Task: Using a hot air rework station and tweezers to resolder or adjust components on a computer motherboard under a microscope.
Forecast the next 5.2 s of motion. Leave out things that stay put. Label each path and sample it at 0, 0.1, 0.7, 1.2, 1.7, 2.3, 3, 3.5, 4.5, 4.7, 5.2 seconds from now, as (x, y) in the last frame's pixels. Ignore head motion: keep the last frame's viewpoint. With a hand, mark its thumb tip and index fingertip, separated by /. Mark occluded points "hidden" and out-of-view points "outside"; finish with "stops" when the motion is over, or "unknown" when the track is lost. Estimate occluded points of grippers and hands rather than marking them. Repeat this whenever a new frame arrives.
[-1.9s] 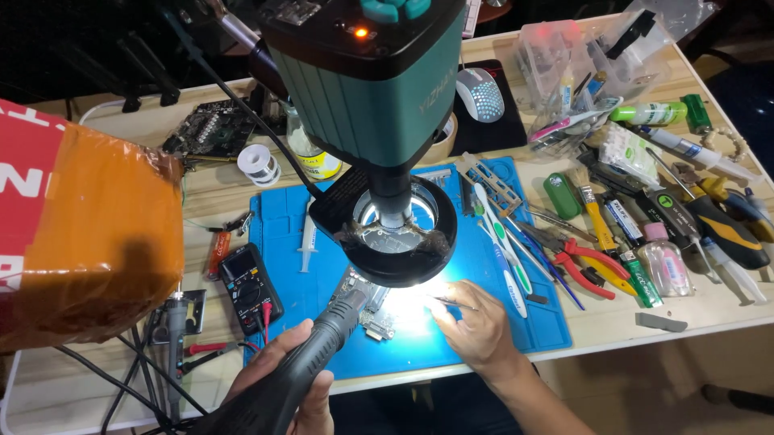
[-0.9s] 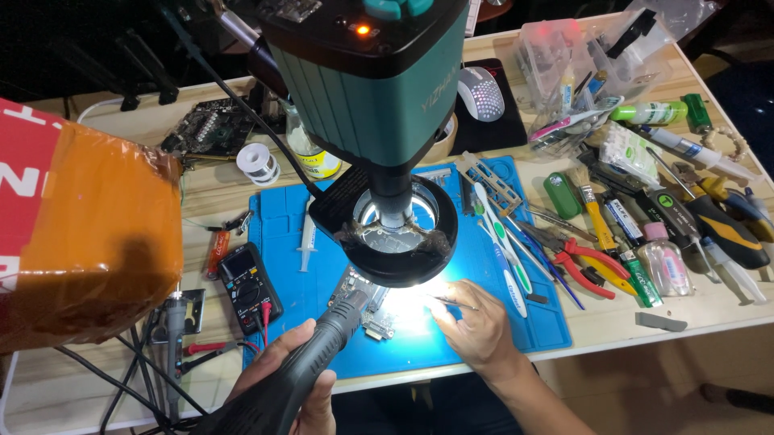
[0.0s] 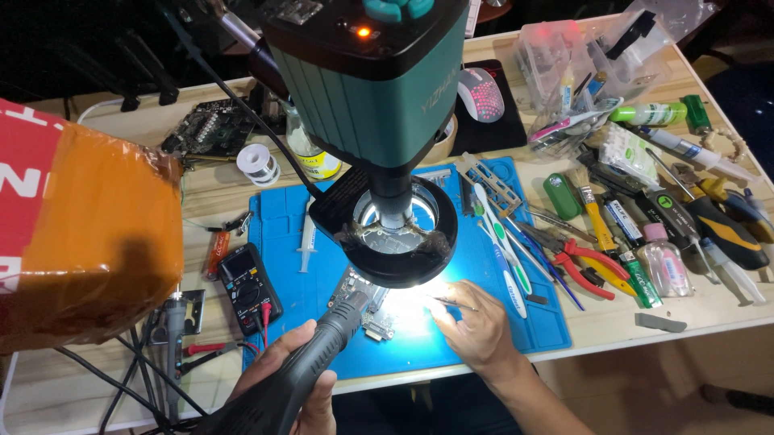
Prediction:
black hot air gun: (290, 379) (290, 379) (291, 380) (292, 381) (292, 381) (296, 380) (296, 380) (298, 380) (332, 397) (329, 392) (334, 384)
thin metal tweezers: (447, 302) (448, 303) (448, 303) (448, 304) (448, 304) (448, 304) (449, 304) (449, 304) (464, 295) stops
left hand: (328, 365)/(292, 336) (330, 363)/(305, 330) (328, 361)/(303, 329) (331, 362)/(308, 329) (332, 365)/(308, 332) (334, 368)/(293, 341) (331, 376)/(280, 350) (333, 374)/(286, 345) (383, 372)/(343, 339) (384, 364)/(344, 331) (386, 363)/(351, 327)
right hand: (430, 299)/(435, 296) (428, 299)/(436, 297) (431, 299)/(435, 296) (429, 300)/(437, 298) (429, 300)/(437, 298) (431, 300)/(434, 297) (429, 300)/(437, 298) (428, 300)/(437, 295) (450, 293)/(451, 288) (450, 294)/(452, 289) (441, 295)/(446, 296)

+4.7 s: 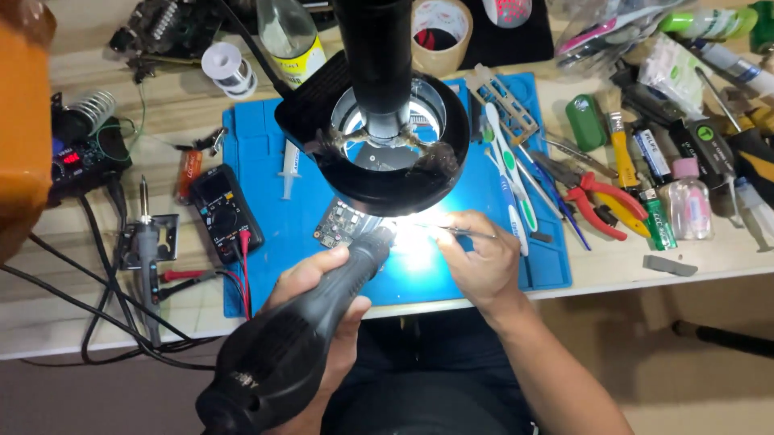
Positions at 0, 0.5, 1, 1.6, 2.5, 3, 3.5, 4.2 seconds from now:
black hot air gun: (300, 332) (307, 323) (308, 309) (308, 311) (306, 313) (301, 314) (302, 315) (307, 315)
thin metal tweezers: (460, 232) (457, 235) (451, 233) (450, 234) (449, 233) (447, 236) (444, 240) (444, 243)
right hand: (446, 229)/(448, 224) (435, 230)/(441, 232) (429, 233)/(437, 230) (433, 233)/(440, 230) (432, 232)/(436, 229) (424, 236)/(437, 229) (423, 236)/(430, 231) (425, 237)/(430, 234)

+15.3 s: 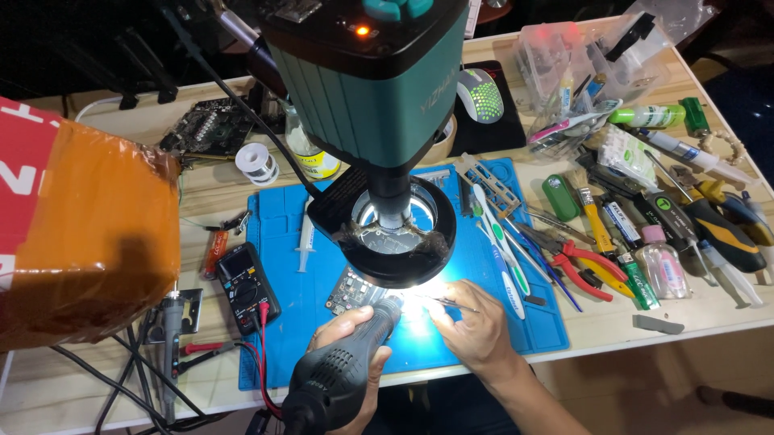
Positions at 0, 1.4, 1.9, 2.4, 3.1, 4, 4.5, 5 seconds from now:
black hot air gun: (339, 367) (353, 369) stops

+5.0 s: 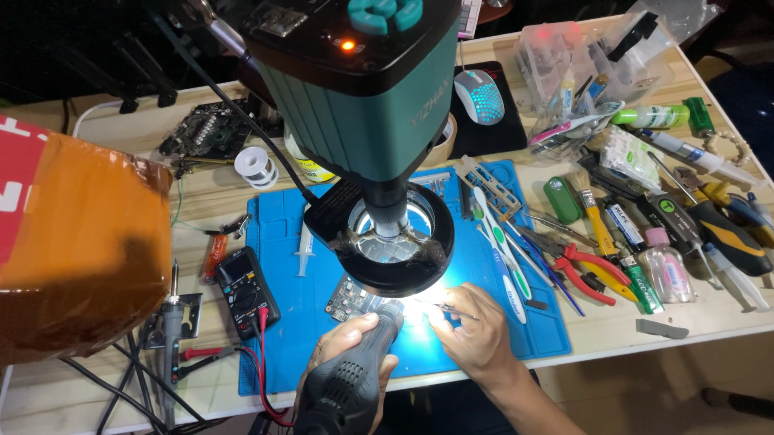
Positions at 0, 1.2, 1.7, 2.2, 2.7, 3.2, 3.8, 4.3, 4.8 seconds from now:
black hot air gun: (348, 376) (348, 376) (350, 376) (349, 376) (349, 375) (348, 373) (338, 379) (333, 385) (334, 393)
left hand: (395, 357)/(359, 329) (396, 358)/(360, 330) (397, 357)/(361, 328) (396, 357)/(360, 328) (397, 354)/(361, 327) (397, 355)/(361, 328) (377, 366)/(340, 337) (371, 375)/(341, 341) (373, 388)/(334, 355)

